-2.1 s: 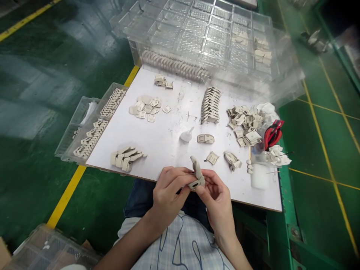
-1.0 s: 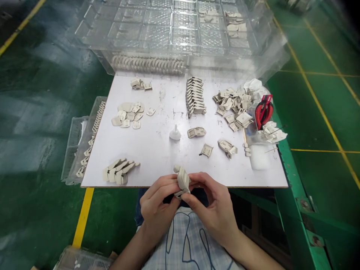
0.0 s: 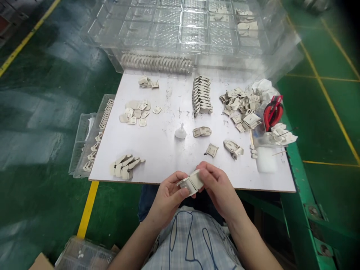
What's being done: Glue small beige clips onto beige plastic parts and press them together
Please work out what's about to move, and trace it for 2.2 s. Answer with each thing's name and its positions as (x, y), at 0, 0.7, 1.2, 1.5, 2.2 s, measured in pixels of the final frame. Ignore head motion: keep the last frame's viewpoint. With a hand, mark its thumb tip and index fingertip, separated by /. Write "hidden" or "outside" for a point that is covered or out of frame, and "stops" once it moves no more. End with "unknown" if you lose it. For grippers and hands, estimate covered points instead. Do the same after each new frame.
beige hinged plastic seat-shaped part: (192, 183) (191, 177) (198, 184) (195, 187) (154, 179)
left hand: (190, 188)/(189, 184) (185, 176)/(194, 176) (191, 191)/(191, 171) (186, 185)/(194, 176) (142, 195)/(110, 175)
right hand: (200, 167)/(197, 179) (202, 176)/(196, 170) (203, 186)/(199, 182) (199, 189)/(195, 185) (164, 171)/(155, 172)

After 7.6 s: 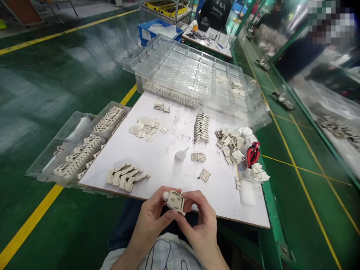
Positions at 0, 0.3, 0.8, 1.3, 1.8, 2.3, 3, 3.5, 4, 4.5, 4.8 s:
beige hinged plastic seat-shaped part: (175, 201) (176, 186) (167, 173) (163, 183) (185, 213) (179, 201) stops
small flat beige clip: (164, 130) (164, 130) (164, 130) (190, 130) (193, 196) (190, 193) stops
small white glue bottle: (181, 155) (181, 155) (181, 155) (181, 155) (181, 155) (181, 155) (218, 157) (222, 166) (221, 167) stops
left hand: (177, 207)/(180, 196) (176, 187)/(181, 177) (163, 173)/(171, 165) (159, 187)/(172, 180) (177, 214)/(192, 207) (171, 193)/(183, 192) (169, 196)/(183, 192) (171, 195)/(188, 195) stops
right hand: (174, 212)/(180, 199) (175, 196)/(180, 184) (180, 128)/(175, 131) (180, 132)/(183, 128) (194, 197)/(201, 201) (266, 166)/(268, 171) (209, 161)/(210, 154) (224, 167)/(216, 166) stops

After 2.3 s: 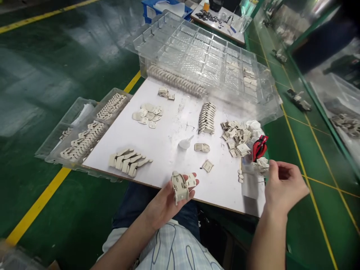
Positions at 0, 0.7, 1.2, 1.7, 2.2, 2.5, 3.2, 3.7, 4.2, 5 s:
small white glue bottle: (184, 143) (224, 147) (228, 156) (228, 157) (226, 158) (226, 158) (230, 166) stops
right hand: (272, 159)/(273, 164) (214, 149)/(215, 143) (229, 156)/(221, 155) (228, 156)/(221, 157) (228, 156)/(220, 157) (227, 156)/(219, 158) (236, 150)/(226, 167) (234, 149)/(226, 169) (230, 150)/(227, 171) (233, 151)/(228, 176)

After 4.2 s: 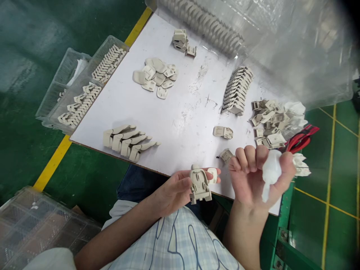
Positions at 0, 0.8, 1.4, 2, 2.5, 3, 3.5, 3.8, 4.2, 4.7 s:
beige hinged plastic seat-shaped part: (200, 184) (199, 183) (191, 184) (181, 185) (193, 191) (195, 196) (198, 191) (197, 188) (198, 186) (197, 183)
small flat beige clip: (213, 175) (212, 175) (205, 177) (195, 175) (211, 174) (212, 187) (204, 188) (200, 185) stops
small white glue bottle: (272, 170) (270, 167) (227, 139) (201, 138) stops
left hand: (190, 176)/(211, 178) (191, 176)/(209, 178) (181, 175)/(200, 180) (172, 179)/(190, 180) (193, 190)/(207, 183) (192, 191)/(210, 192) (202, 182)/(202, 201) (198, 178)/(185, 198) (196, 175)/(186, 196) (197, 175)/(192, 195)
right hand: (291, 149)/(263, 172) (298, 151)/(263, 179) (216, 143)/(220, 139) (214, 169)/(208, 161) (212, 175)/(217, 183) (211, 185)/(213, 172) (206, 182)/(205, 180) (203, 177)/(203, 176) (202, 173)/(203, 174) (206, 173)/(204, 175)

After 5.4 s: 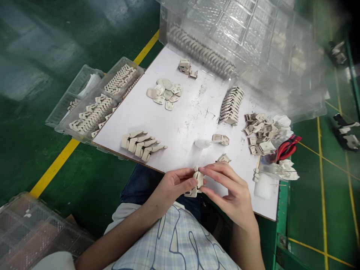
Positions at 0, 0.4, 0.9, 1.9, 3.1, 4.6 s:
beige hinged plastic seat-shaped part: (195, 184) (195, 181) (195, 180) (198, 182) (198, 178) (202, 182)
left hand: (203, 177)/(208, 174) (201, 173)/(208, 174) (200, 175)/(203, 191) (197, 177)/(208, 177) (198, 179)/(203, 178) (204, 185)/(201, 190)
right hand: (201, 187)/(199, 170) (202, 184)/(201, 168) (200, 186)/(198, 168) (206, 185)/(211, 168) (202, 185)/(208, 169) (209, 181)/(206, 180)

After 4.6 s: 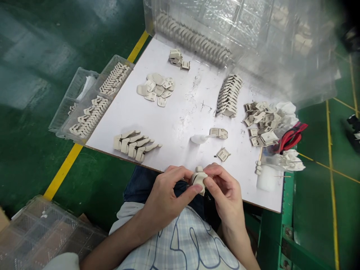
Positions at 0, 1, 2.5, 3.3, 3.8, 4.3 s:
beige hinged plastic seat-shaped part: (198, 180) (194, 175) (199, 178) (198, 177) (188, 182) (174, 83)
small flat beige clip: (199, 183) (193, 176) (199, 178) (200, 178) (189, 188) (218, 173)
left hand: (200, 183)/(197, 188) (197, 174)/(200, 180) (196, 178)/(200, 182) (195, 177)/(196, 185) (188, 168)/(187, 185) (178, 87)/(176, 89)
right hand: (205, 178)/(202, 178) (202, 184)/(200, 166) (200, 179)/(199, 176) (200, 180)/(202, 175) (193, 188)/(196, 174) (199, 170)/(201, 161)

